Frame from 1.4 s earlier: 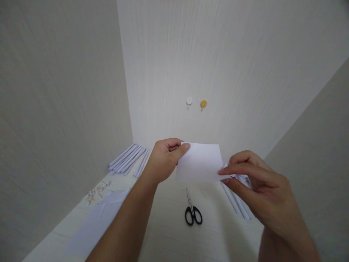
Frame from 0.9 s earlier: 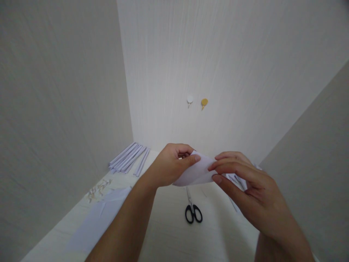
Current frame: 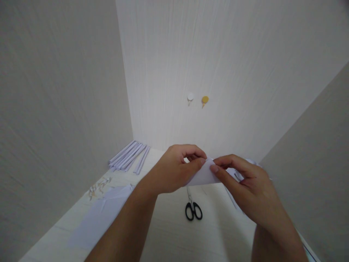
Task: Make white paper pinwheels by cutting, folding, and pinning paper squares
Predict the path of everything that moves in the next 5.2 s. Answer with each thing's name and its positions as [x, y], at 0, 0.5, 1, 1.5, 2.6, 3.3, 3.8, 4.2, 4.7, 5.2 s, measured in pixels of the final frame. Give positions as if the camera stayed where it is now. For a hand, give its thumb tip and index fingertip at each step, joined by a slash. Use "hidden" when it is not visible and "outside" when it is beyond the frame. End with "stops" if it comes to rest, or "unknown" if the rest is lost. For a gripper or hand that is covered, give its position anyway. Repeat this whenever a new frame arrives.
white paper square: [206, 175] [208, 177] [208, 178] [209, 179] [218, 168] [224, 162] [213, 159] [215, 153] [219, 149] [225, 145]
left hand: [207, 160]/[208, 165] [212, 163]/[211, 167] [212, 165]/[211, 167] [213, 164]/[212, 168] [211, 168]/[209, 172] [206, 154]/[201, 157] [205, 144]/[200, 159] [213, 154]/[211, 167] [225, 165]/[215, 181] [227, 178]/[216, 189]
right hand: [212, 166]/[211, 170] [213, 167]/[213, 170] [213, 168]/[215, 169] [214, 168]/[213, 165] [223, 160]/[222, 163] [232, 157]/[237, 157] [222, 161]/[225, 165] [225, 158]/[228, 162] [229, 154]/[230, 160] [235, 151]/[234, 158]

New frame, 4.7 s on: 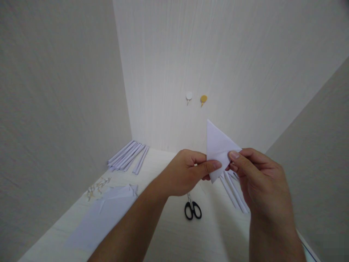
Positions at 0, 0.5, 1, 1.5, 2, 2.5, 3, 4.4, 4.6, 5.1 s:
white paper square: [220, 148] [226, 144] [211, 153] [201, 157] [202, 156] [197, 145] [187, 139] [187, 144] [193, 148] [196, 150]
black-handled scissors: [190, 202] [190, 202] [190, 202] [190, 202] [190, 202] [190, 202] [188, 205] [212, 159] [216, 162] [216, 165]
left hand: [226, 164]/[216, 180] [228, 177]/[217, 188] [209, 147]/[204, 164] [200, 139]/[201, 146] [207, 147]/[204, 148] [196, 138]/[193, 147] [187, 131]/[182, 130] [190, 135]/[188, 132] [197, 140]/[195, 134] [199, 144]/[196, 137]
right hand: [229, 153]/[230, 159] [235, 150]/[235, 157] [222, 156]/[221, 159] [212, 161]/[211, 167] [212, 159]/[212, 166] [192, 192]/[196, 195] [196, 214]/[196, 209] [224, 184]/[215, 178] [228, 189]/[218, 183] [225, 189]/[220, 185]

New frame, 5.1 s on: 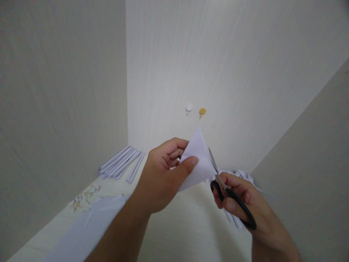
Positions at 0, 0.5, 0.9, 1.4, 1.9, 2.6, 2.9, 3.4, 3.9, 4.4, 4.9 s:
white paper square: [198, 164] [194, 168] [193, 169] [193, 171] [197, 178] [198, 180] [199, 178] [201, 180] [199, 183] stops
left hand: [202, 158]/[199, 151] [200, 154]/[198, 156] [198, 151]/[196, 158] [199, 153]/[194, 162] [207, 162]/[198, 168] [202, 155]/[198, 170] [204, 156]/[200, 170] [205, 159]/[202, 172] [206, 163]/[201, 178] [205, 164]/[199, 179] [204, 163]/[198, 177]
right hand: [226, 206]/[219, 200] [213, 201]/[221, 201] [209, 201]/[220, 202] [209, 199]/[221, 203] [207, 200]/[218, 201] [206, 199]/[215, 200] [208, 199]/[211, 198] [211, 197]/[209, 195] [210, 196]/[208, 192] [209, 191]/[210, 194] [203, 188]/[213, 196]

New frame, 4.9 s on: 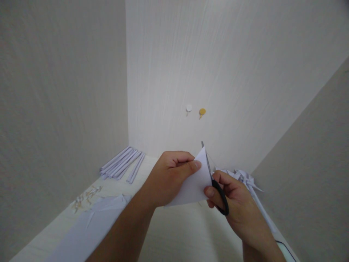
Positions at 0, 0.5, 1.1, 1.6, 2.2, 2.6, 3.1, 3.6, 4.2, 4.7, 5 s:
white paper square: [195, 183] [192, 164] [202, 168] [200, 155] [196, 151] [196, 150] [179, 140] stops
black-handled scissors: [212, 178] [222, 165] [228, 170] [227, 171] [236, 174] [237, 175] [213, 182] [212, 186] stops
left hand: [202, 163]/[197, 177] [194, 149]/[194, 160] [203, 157]/[199, 166] [207, 163]/[203, 174] [209, 166]/[205, 174] [207, 169]/[205, 176] [196, 153]/[191, 170] stops
right hand: [201, 187]/[212, 196] [210, 173]/[208, 178] [206, 175]/[214, 176] [206, 177]/[212, 176] [209, 175]/[219, 175] [210, 176]/[221, 175] [206, 201]/[205, 196] [202, 207]/[208, 201] [199, 212]/[210, 201] [199, 208]/[212, 201] [199, 202]/[215, 202]

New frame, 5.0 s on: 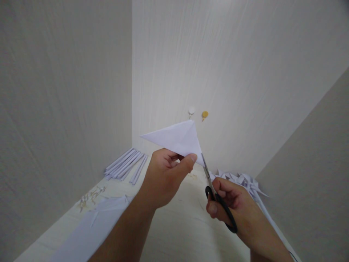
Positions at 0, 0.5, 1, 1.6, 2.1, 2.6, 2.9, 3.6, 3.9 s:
white paper square: [180, 140] [180, 142] [182, 144] [185, 146] [187, 148] [190, 150] stops
left hand: [196, 154]/[190, 171] [195, 153]/[190, 171] [198, 157]/[190, 174] [200, 159]/[191, 175] [202, 163]/[195, 175] [204, 166]/[197, 174] [205, 167]/[197, 174] [205, 169]/[198, 177] [206, 169]/[199, 178]
right hand: [200, 204]/[216, 205] [200, 204]/[219, 205] [197, 205]/[214, 203] [197, 203]/[215, 203] [197, 202]/[215, 202] [199, 197]/[213, 200] [199, 196]/[212, 199] stops

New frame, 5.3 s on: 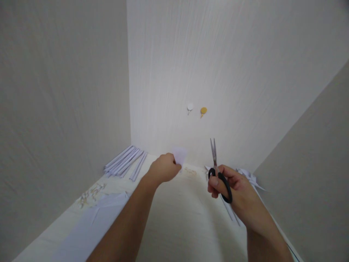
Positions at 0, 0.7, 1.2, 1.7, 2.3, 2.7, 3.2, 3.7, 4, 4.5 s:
white paper square: [178, 156] [164, 188] outside outside [147, 225] [160, 223] [174, 196] [179, 193] [180, 194] [181, 197]
black-handled scissors: [216, 170] [195, 230] [184, 241] stops
left hand: [182, 166]/[179, 169] [179, 211]/[174, 213] outside outside [155, 244]/[159, 230] [166, 233]/[168, 225] [171, 196]/[171, 191] [177, 211]/[175, 185] [175, 205]/[176, 191] [172, 208]/[176, 196]
right hand: [206, 177]/[212, 184] [188, 249]/[201, 254] outside outside [173, 236]/[172, 226] [170, 216]/[170, 209] [178, 200]/[177, 196] [184, 196]/[184, 194] [184, 196]/[183, 193] [191, 195]/[189, 193]

